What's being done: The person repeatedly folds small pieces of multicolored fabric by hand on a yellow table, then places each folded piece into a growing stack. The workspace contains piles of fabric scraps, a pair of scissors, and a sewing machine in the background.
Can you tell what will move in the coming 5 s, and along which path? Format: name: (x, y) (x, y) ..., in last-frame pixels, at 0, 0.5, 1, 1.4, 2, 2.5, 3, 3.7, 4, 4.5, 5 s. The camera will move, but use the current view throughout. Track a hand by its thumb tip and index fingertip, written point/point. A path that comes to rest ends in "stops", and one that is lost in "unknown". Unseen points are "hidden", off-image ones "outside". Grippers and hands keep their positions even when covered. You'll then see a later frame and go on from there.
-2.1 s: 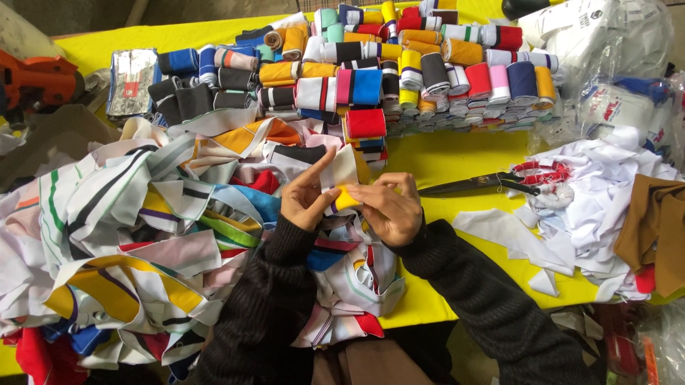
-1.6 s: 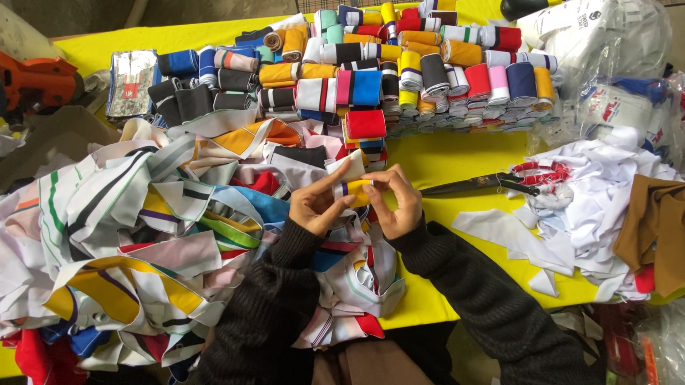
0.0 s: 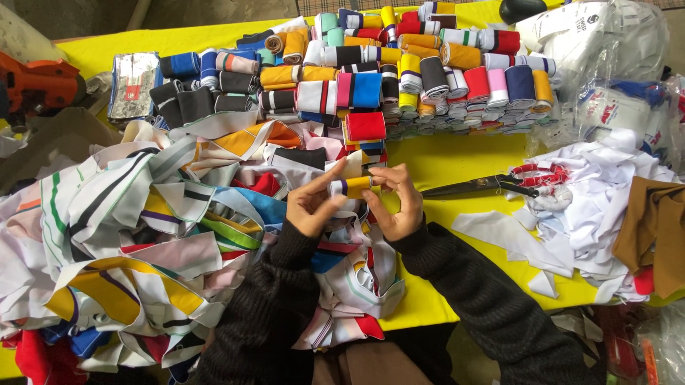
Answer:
yellow fabric strip with purple and white stripes: (354, 185) (349, 190) (351, 189) (351, 191) (351, 193) (348, 193) (356, 194) (351, 200) (351, 189) stops
left hand: (349, 198)/(341, 160) (339, 188)/(328, 154) (340, 182)/(330, 148) (334, 182)/(334, 157) (334, 188)/(329, 155) (343, 187)/(331, 167) (348, 190)/(341, 176) (340, 186)/(337, 169) (345, 194)/(338, 159) (354, 194)/(347, 172) (350, 188)/(342, 173)
right hand: (365, 190)/(370, 173) (343, 209)/(367, 158) (342, 210)/(374, 158) (354, 202)/(347, 188) (356, 196)/(353, 189) (377, 176)/(364, 179) (364, 186)/(371, 163) (354, 198)/(350, 190) (363, 188)/(356, 182) (357, 191)/(356, 180) (351, 202)/(351, 168)

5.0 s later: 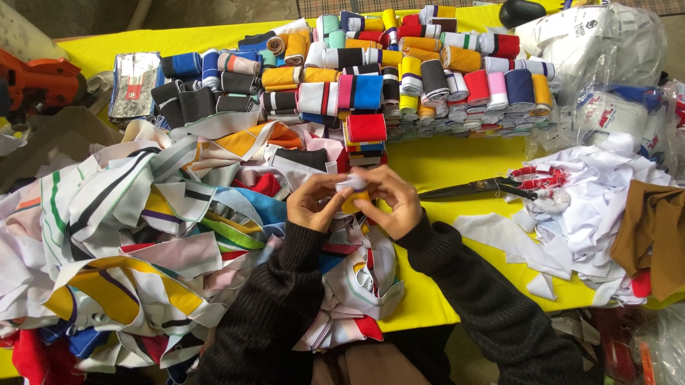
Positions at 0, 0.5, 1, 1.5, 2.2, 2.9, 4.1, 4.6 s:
yellow fabric strip with purple and white stripes: (354, 191) (372, 160) (370, 122) stops
navy fabric strip with orange and white stripes: hidden hidden hidden hidden (364, 224) (383, 194) (410, 185) (428, 182)
left hand: (352, 188)/(344, 173) (333, 179)/(329, 163) (327, 180)/(328, 164) (326, 180)/(329, 165) (324, 178)/(327, 165) (370, 208)/(367, 186) (343, 192)/(345, 187) (361, 204)/(364, 174)
right hand: (353, 202)/(354, 168) (383, 155)/(389, 149) (373, 109)/(375, 99) (363, 148)/(365, 132) (371, 217)/(379, 214) (405, 189)/(394, 175) (434, 148)/(419, 167) (463, 161)/(439, 155)

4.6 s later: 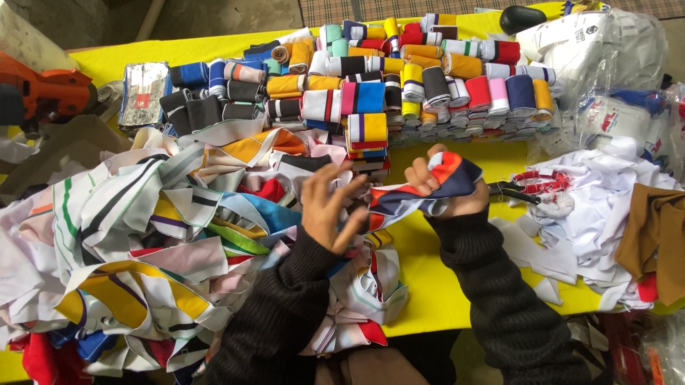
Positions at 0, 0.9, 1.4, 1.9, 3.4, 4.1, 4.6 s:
navy fabric strip with orange and white stripes: (428, 186) (395, 194) (391, 194) (372, 194) (372, 211) (377, 209) (358, 215)
left hand: (362, 208)/(364, 178) (368, 214)/(366, 185) (365, 207)/(365, 213) (331, 199)/(350, 201) (349, 202)/(354, 187) (372, 220)/(357, 204) (352, 201)/(357, 212)
right hand: (463, 164)/(438, 159) (409, 181)/(410, 176) (398, 180)/(392, 161) (388, 203)/(380, 176) (379, 205)/(379, 203) (391, 202)/(377, 202) (366, 204)/(356, 187)

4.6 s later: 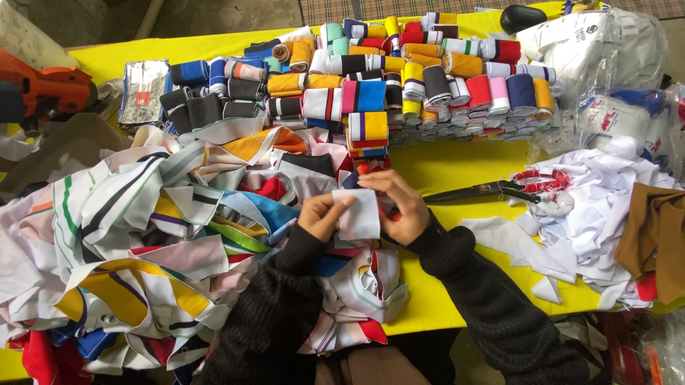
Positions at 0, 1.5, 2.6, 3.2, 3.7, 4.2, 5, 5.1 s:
navy fabric strip with orange and white stripes: (359, 213) (356, 196) (340, 194) (350, 189) (349, 189) (347, 189) stops
left hand: (353, 199)/(357, 210) (345, 192)/(348, 175) (329, 186)/(323, 160) (358, 199)/(347, 161) (355, 196)/(345, 159) (352, 195)/(341, 156) (339, 185)/(332, 153) (340, 189)/(335, 159)
right hand: (367, 203)/(356, 185) (356, 219)/(366, 190) (364, 212)/(357, 210) (360, 205)/(366, 191) (362, 202)/(364, 194) (363, 201)/(360, 197) (358, 212)/(349, 206) (358, 212)/(350, 206)

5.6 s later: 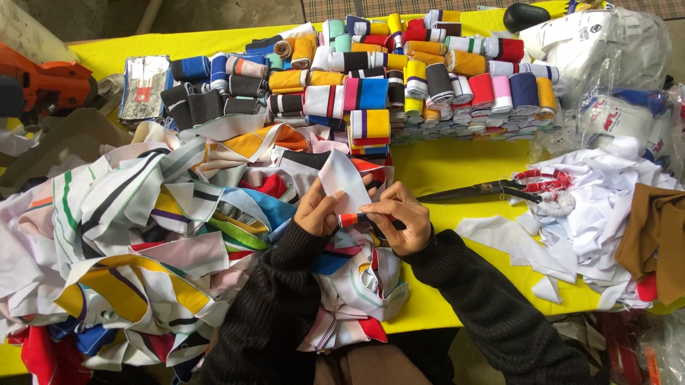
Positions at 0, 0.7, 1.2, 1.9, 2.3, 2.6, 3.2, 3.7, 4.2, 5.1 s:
left hand: (347, 192)/(342, 157) (342, 190)/(332, 157) (340, 192)/(333, 161) (336, 189)/(329, 161) (343, 192)/(336, 160) (352, 192)/(349, 160) (357, 203)/(347, 166) (350, 201)/(340, 164) (347, 198)/(334, 161) (352, 187)/(350, 168)
right hand: (372, 209)/(363, 208) (366, 201)/(373, 174) (371, 197)/(369, 184) (357, 215)/(357, 195) (367, 212)/(353, 210) (365, 221)/(354, 217) (365, 203)/(365, 195) (371, 197)/(368, 192) (365, 203)/(366, 192) (360, 225)/(353, 221)

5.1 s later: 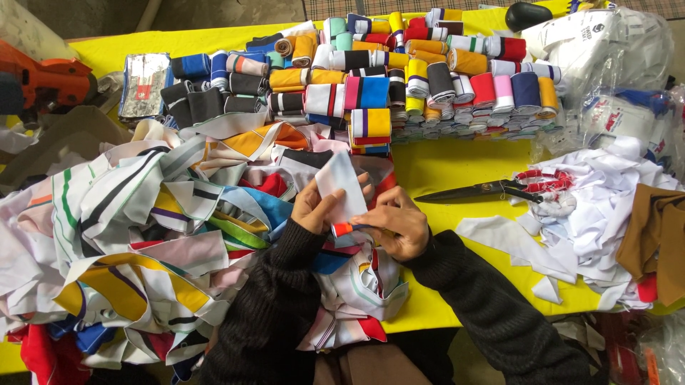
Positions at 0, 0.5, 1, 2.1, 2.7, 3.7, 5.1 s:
left hand: (353, 187)/(351, 167) (343, 180)/(344, 156) (343, 197)/(329, 166) (349, 199)/(333, 165) (348, 196)/(337, 163) (335, 188)/(341, 206) (337, 184)/(339, 173)
right hand: (361, 226)/(354, 221) (360, 215)/(357, 205) (364, 204)/(360, 199) (365, 208)/(363, 192) (360, 218)/(353, 214) (364, 207)/(358, 202) (347, 233)/(355, 174)

